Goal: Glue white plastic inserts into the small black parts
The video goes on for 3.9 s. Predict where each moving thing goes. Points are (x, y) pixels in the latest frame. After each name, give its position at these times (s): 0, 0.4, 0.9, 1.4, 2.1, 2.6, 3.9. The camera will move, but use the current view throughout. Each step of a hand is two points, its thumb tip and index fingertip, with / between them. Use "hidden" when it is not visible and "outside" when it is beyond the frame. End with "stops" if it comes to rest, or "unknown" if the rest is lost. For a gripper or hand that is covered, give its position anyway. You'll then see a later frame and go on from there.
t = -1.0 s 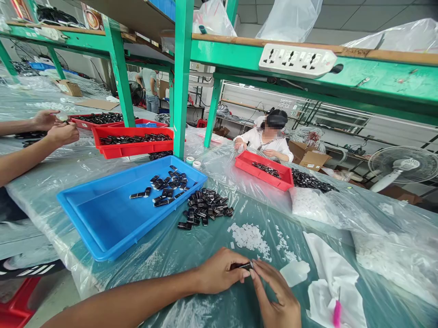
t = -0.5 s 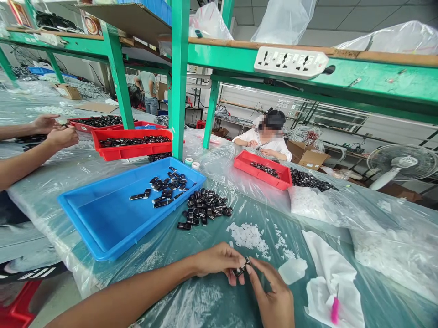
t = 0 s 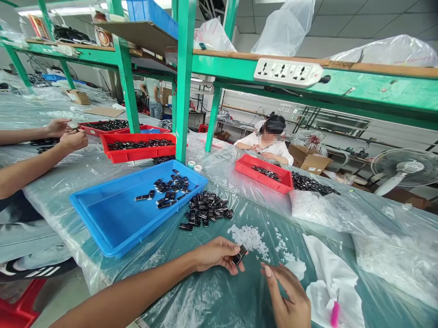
small black plastic part: (240, 255) (216, 204) hidden hidden hidden hidden hidden
small black plastic part: hidden hidden hidden hidden (241, 232) (240, 238) (245, 254)
translucent glue bottle: (295, 269) (295, 269) (295, 269) (295, 269) (295, 269) hidden (275, 269)
left hand: (243, 245)/(247, 261) (215, 202)/(218, 196) (194, 209)/(199, 204) (215, 233)/(219, 230) (239, 226)/(246, 233) (244, 239)/(245, 234) (246, 261)/(254, 253)
right hand: (267, 273)/(262, 268) (267, 277)/(261, 272) (263, 277)/(258, 273) (262, 279)/(258, 277) (309, 262)/(313, 243) unknown

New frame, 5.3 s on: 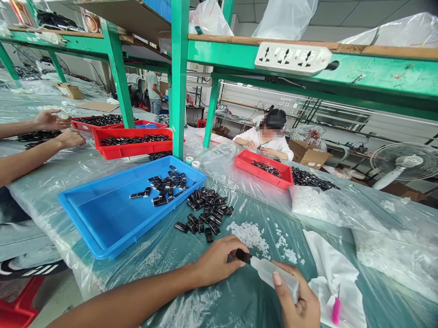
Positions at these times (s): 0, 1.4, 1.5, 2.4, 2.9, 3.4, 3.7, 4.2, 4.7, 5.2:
left hand: (245, 265)/(251, 256) (246, 266)/(250, 260) (245, 267)/(250, 260) (247, 269)/(253, 260) (246, 268)/(253, 261) (248, 270)/(253, 261) (248, 272)/(251, 262) (250, 273)/(249, 262) (249, 272)/(248, 264) (246, 267)/(253, 263)
right hand: (275, 272)/(274, 268) (276, 268)/(274, 266) (275, 271)/(275, 267) (277, 271)/(274, 269) (276, 271)/(273, 268) (275, 272)/(274, 268) (278, 272)/(273, 269) (283, 267)/(276, 264) (272, 276)/(272, 271) (275, 274)/(274, 270)

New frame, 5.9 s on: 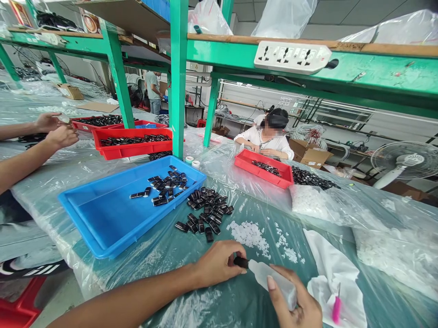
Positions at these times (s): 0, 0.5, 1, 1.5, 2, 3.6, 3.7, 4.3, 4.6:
small black plastic part: (241, 262) (241, 263) (241, 261) (240, 262) (241, 260) (242, 260) (244, 262) (246, 272) (246, 273)
translucent glue bottle: (273, 282) (273, 282) (277, 277) (273, 279) (278, 276) (280, 266) stops
pink-handled pick tool: (337, 308) (337, 308) (337, 308) (337, 308) (337, 308) (336, 315) (338, 317) (313, 263) (323, 290)
left hand: (248, 274)/(246, 263) (249, 275)/(247, 264) (249, 276)/(245, 263) (251, 277)/(246, 265) (251, 275)/(247, 262) (248, 271)/(251, 267) (249, 273)/(253, 269) (252, 283)/(260, 281) (249, 282)/(260, 281)
right hand: (270, 278)/(271, 271) (269, 279)/(270, 271) (279, 270)/(275, 270) (273, 273)/(272, 270) (286, 270)/(276, 266) (343, 297)/(344, 307) (341, 297)/(343, 305) (314, 265)/(320, 258) (301, 284)/(290, 282)

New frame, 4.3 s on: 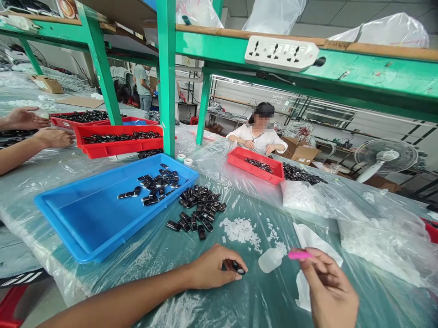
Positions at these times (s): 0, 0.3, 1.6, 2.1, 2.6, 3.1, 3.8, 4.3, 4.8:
small black plastic part: (237, 268) (238, 268) (239, 265) (238, 264) (238, 272) (241, 300) (241, 266) (238, 260) (237, 258)
pink-handled pick tool: (300, 255) (309, 280) hidden (310, 274) (322, 286) stops
small white plastic insert: hidden hidden hidden hidden hidden hidden (253, 241) (246, 255) (242, 261)
left hand: (244, 278)/(251, 275) (241, 277)/(251, 276) (241, 273)/(251, 269) (243, 273)/(250, 269) (242, 286)/(252, 279) (240, 315)/(255, 310) (248, 279)/(255, 275) (245, 268)/(242, 279) (242, 264)/(241, 279)
right hand: (301, 257)/(307, 250) (289, 276)/(279, 275) unknown

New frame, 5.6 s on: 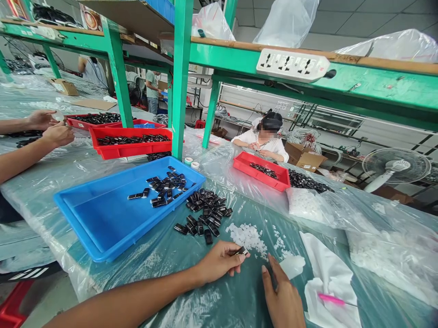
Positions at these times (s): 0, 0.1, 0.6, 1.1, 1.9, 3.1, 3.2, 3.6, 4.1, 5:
small black plastic part: (239, 252) (241, 254) (247, 263) (248, 265) (249, 265) (173, 176) hidden hidden hidden hidden
small black plastic part: hidden hidden hidden hidden hidden hidden hidden hidden (217, 224) (248, 258)
small white plastic insert: (245, 252) (248, 253) (251, 261) hidden hidden hidden hidden hidden hidden hidden
left hand: (250, 257)/(252, 262) (251, 260)/(253, 263) (256, 271)/(259, 273) (256, 275)/(257, 282) (255, 274)/(257, 285) (186, 180)/(180, 165) (186, 189)/(184, 172) (202, 227)/(198, 221) (220, 229)/(220, 225) (254, 247)/(247, 245)
right hand: (263, 267)/(264, 254) (261, 267)/(257, 254) (262, 263)/(258, 258) (259, 268)/(255, 262) (256, 272)/(252, 262) (257, 276)/(248, 268) (256, 277)/(248, 269) (253, 280)/(244, 273) (251, 281)/(242, 272) (255, 277)/(257, 267)

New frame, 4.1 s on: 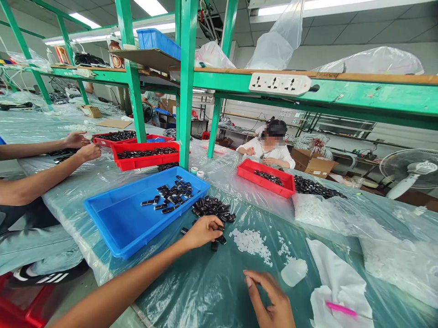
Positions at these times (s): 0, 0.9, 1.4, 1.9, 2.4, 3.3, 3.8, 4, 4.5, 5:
small black plastic part: (220, 228) (247, 257) (252, 257) (248, 255) (249, 256) (244, 258) (243, 262) (245, 263) stops
translucent glue bottle: (294, 272) (294, 272) (294, 272) (294, 272) (291, 269) (278, 270) (275, 276) (276, 276) (276, 277) (275, 281)
left hand: (223, 231)/(224, 228) (252, 247)/(247, 246) (253, 252)/(256, 256) (248, 247)/(253, 255) (253, 262)/(254, 260) (250, 268)/(253, 261) (250, 271)/(253, 266) (251, 272)/(254, 267) (252, 273)/(255, 268) (251, 276)/(251, 268)
right hand: (251, 279)/(243, 272) (255, 276)/(256, 267) (257, 266)/(257, 258) (290, 264)/(298, 252) (286, 271)/(290, 270) (288, 263)/(276, 265) (277, 266)/(276, 268) (274, 268)/(277, 270) (274, 268)/(277, 271) (271, 273)/(275, 274)

